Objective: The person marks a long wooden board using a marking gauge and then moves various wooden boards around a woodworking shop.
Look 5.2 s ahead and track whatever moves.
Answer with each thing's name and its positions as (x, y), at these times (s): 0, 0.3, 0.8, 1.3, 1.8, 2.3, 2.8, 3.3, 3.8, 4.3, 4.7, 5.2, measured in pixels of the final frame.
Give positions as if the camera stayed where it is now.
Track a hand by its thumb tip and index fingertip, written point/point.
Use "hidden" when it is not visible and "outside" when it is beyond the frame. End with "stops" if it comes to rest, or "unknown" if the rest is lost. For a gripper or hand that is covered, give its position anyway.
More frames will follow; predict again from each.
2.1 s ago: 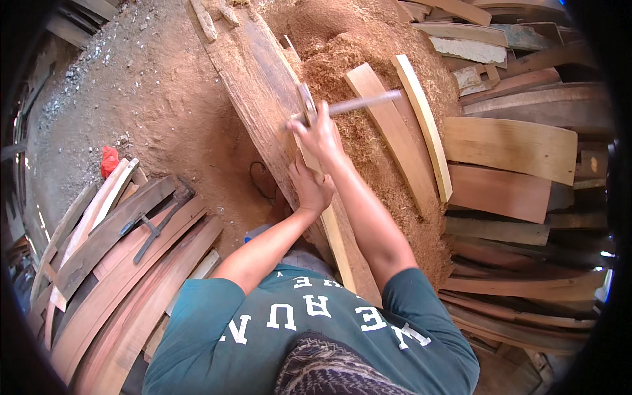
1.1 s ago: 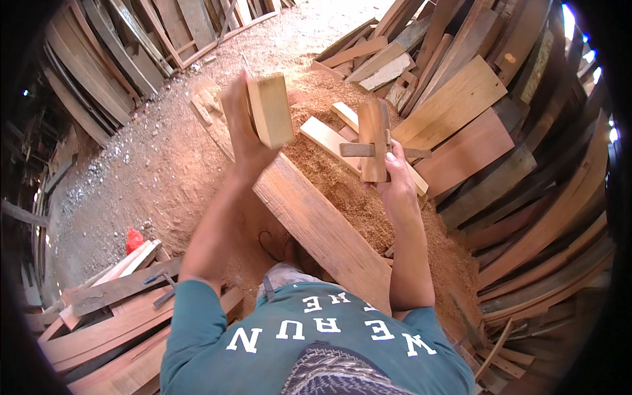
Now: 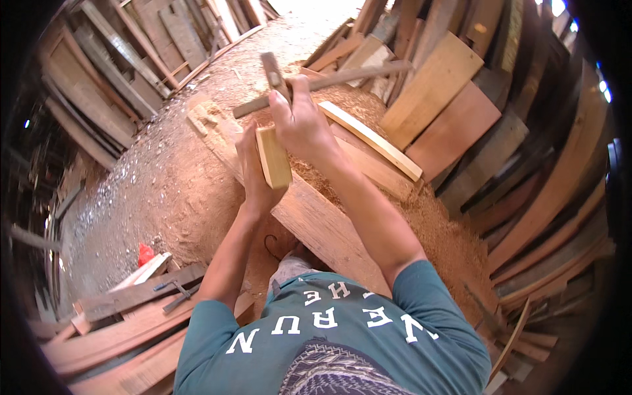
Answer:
wooden marking gauge: (278, 83) (365, 129) (334, 118) (398, 118) (431, 250) (400, 224) (316, 209) (262, 249) (217, 282) (223, 278) (210, 284) (185, 274)
short pale wooden board: (274, 156) (288, 163) (281, 142) (282, 115) (344, 143) (367, 139) stops
long wooden board: (138, 370) (138, 370) (138, 370) (138, 370) (138, 370) (138, 370) (138, 370) (138, 370) (150, 376) (156, 384) (147, 387) (103, 332)
left hand: (286, 161)/(253, 125) (295, 157)/(275, 111) (314, 133)/(292, 86) (311, 118)/(319, 69) (392, 191)/(426, 185) (398, 135)/(420, 97) (285, 342)/(298, 335) (136, 344)/(112, 332) outside outside outside unknown
right hand: (275, 98)/(282, 94) (368, 128)/(359, 132) (338, 131)/(336, 122) (408, 123)/(396, 125) (439, 251)/(430, 252) (405, 223)/(398, 226) (321, 206)/(320, 209) (267, 236)/(270, 239) (212, 278)/(220, 279) (219, 275)/(228, 275) (209, 283)/(214, 282) (194, 298)/(189, 269)

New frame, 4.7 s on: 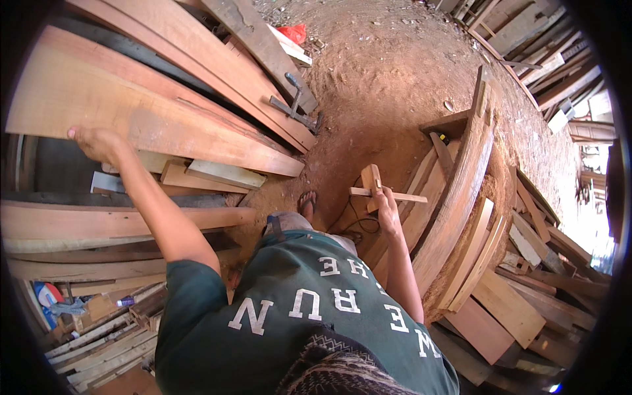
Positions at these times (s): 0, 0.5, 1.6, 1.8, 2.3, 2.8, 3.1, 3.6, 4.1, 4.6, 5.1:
wooden marking gauge: (372, 186) (400, 174) (457, 262) (441, 268) (418, 283) (413, 291) (434, 309) (403, 351) (342, 360) (342, 368) (344, 358)
long wooden board: (148, 117) (284, 59) (482, 218) (453, 212) (427, 210) (418, 222) (423, 260) (414, 287) (413, 318) (385, 341) (383, 336)
right hand: (379, 190)/(373, 187) (375, 194)/(403, 176) (442, 255)/(459, 269) (428, 260)/(441, 272) (409, 278)/(417, 284) (410, 285)/(415, 291) (434, 308)/(430, 308) (400, 349)/(396, 352) (345, 358)/(336, 359) (349, 372)/(337, 369) (348, 363)/(337, 357)

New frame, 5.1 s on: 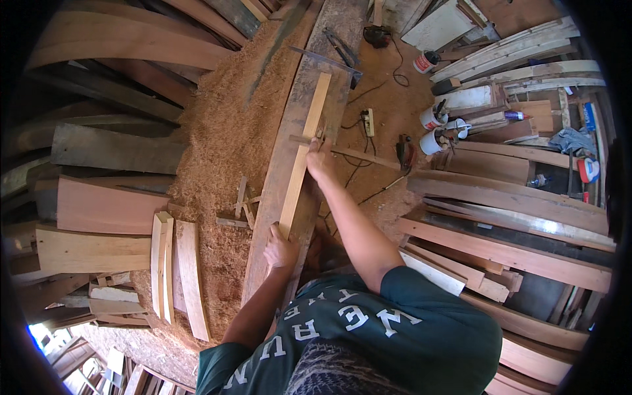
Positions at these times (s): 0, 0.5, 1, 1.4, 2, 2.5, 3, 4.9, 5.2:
wooden marking gauge: (320, 141) (331, 122) (323, 109) (322, 122) (331, 94) (334, 85) (335, 76) (214, 353) (203, 363)
long wooden board: (287, 217) (289, 217) (287, 199) (286, 225) (286, 225) (287, 221) (285, 218) (248, 355) (248, 355)
left hand: (291, 235)/(276, 225) (293, 234)/(278, 226) (291, 219)/(277, 208) (289, 241)/(275, 232) (287, 241)/(274, 233) (287, 240)/(274, 233) (286, 240)/(273, 231) (351, 373)/(345, 375) (328, 386)/(322, 386)
right hand: (313, 137)/(328, 138) (312, 120)/(334, 118) (305, 110)/(324, 109) (307, 120)/(328, 116) (315, 96)/(335, 94) (318, 87)/(337, 86) (319, 79)/(338, 78) (215, 359)/(214, 346) (205, 368)/(201, 357)

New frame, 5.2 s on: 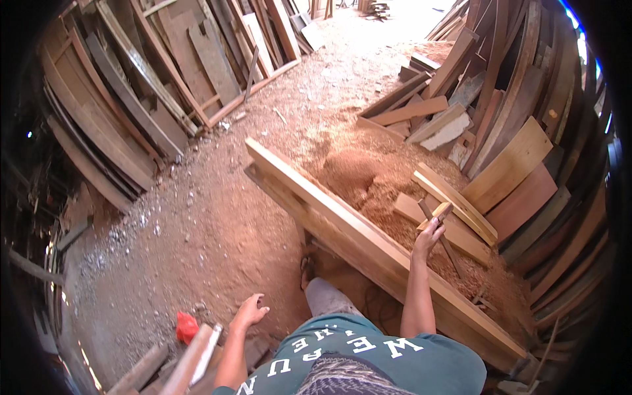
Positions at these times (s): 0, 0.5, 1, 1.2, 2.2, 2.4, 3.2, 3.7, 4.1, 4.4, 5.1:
wooden marking gauge: (436, 217) (400, 169) (359, 225) (313, 236) (253, 180) (248, 170) (266, 186) (255, 173) (245, 200) (199, 259) (282, 323)
long wooden board: (370, 240) (370, 240) (354, 245) (355, 253) (327, 242) (317, 244) (316, 243) (324, 243) (343, 242) (400, 260) (400, 260)
left hand: (268, 309)/(261, 296) (248, 186)/(247, 168) (253, 159)/(259, 158) (250, 163)/(255, 164) (243, 170)/(263, 172) (246, 171)/(257, 176) (245, 173)/(262, 178) (247, 173)/(264, 177) (254, 159)/(266, 168) (290, 161)/(299, 160) (347, 216)/(359, 204)
right hand: (436, 218)/(436, 218) (400, 171)/(403, 173) (360, 224)/(362, 230) (312, 235)/(316, 242) (250, 175)/(251, 187) (250, 163)/(249, 175) (263, 176)/(261, 187) (256, 168)/(254, 178) (241, 196)/(242, 201) (198, 249)/(197, 257) (273, 310)/(277, 324)

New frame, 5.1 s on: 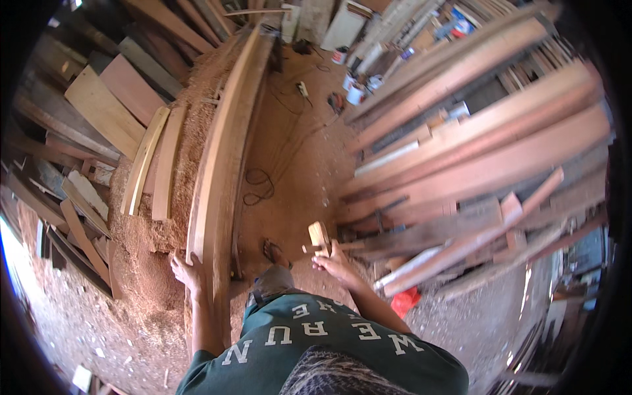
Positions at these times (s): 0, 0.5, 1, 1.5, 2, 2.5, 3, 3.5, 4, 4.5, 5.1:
wooden marking gauge: (320, 240) (308, 151) (278, 85) (281, 83) (257, 44) (106, 43) (551, 313) (386, 309) (314, 298) (321, 251) (257, 198)
long wooden board: (215, 178) (219, 137) (224, 133) (236, 120) (243, 122) (291, 202) (512, 284) (520, 231) (494, 238) (443, 239) (443, 239)
left hand: (193, 252)/(177, 247) (217, 191)/(198, 180) (227, 161)/(216, 161) (238, 152)/(236, 154) (255, 154)/(242, 152) (320, 217)/(315, 234) (415, 262)/(423, 262) (458, 249)/(460, 245) (448, 247)/(448, 240) (396, 182)/(400, 182) (461, 127)/(460, 127)
right hand: (316, 255)/(324, 243) (299, 161)/(304, 157) (269, 90)/(272, 93) (272, 81)/(274, 92) (243, 41)/(229, 48) (118, 41)/(143, 65) (544, 303)/(540, 316) (392, 295)/(389, 305) (314, 292)/(312, 291) (330, 248)/(326, 255) (266, 195)/(261, 202)

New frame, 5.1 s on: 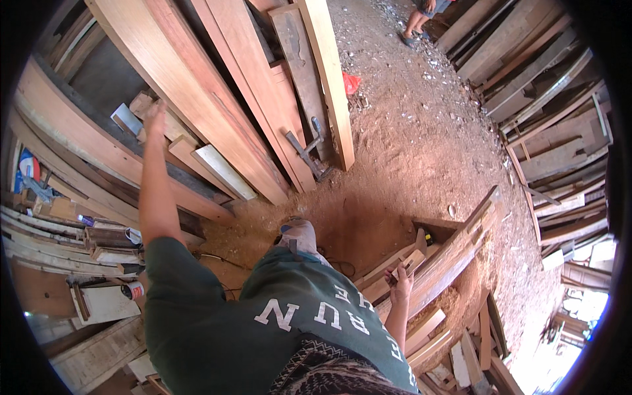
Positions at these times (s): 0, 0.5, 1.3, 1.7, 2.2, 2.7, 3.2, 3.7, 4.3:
wooden marking gauge: (407, 267) (387, 255) (347, 221) (353, 306) (333, 348) (340, 346) (348, 342) (345, 354) (342, 351)
long wooden board: (183, 94) (187, 93) (235, 49) (425, 127) (453, 251) (413, 277) (398, 273) (392, 278) (383, 299)
left hand: (165, 102)/(162, 105) (173, 69)/(163, 78) (221, 57)/(233, 52) (432, 89)/(441, 91) (519, 215)/(516, 211) (478, 219)/(472, 224) (448, 222)/(444, 231) (433, 248)/(418, 244) (399, 303)/(401, 287)
right hand: (402, 263)/(403, 262) (380, 252)/(385, 251) (332, 231)/(339, 226) (339, 299)/(348, 299) (325, 338)/(335, 343) (332, 339)/(341, 342) (344, 336)/(346, 341) (339, 349)/(341, 352) (333, 350)/(339, 351)

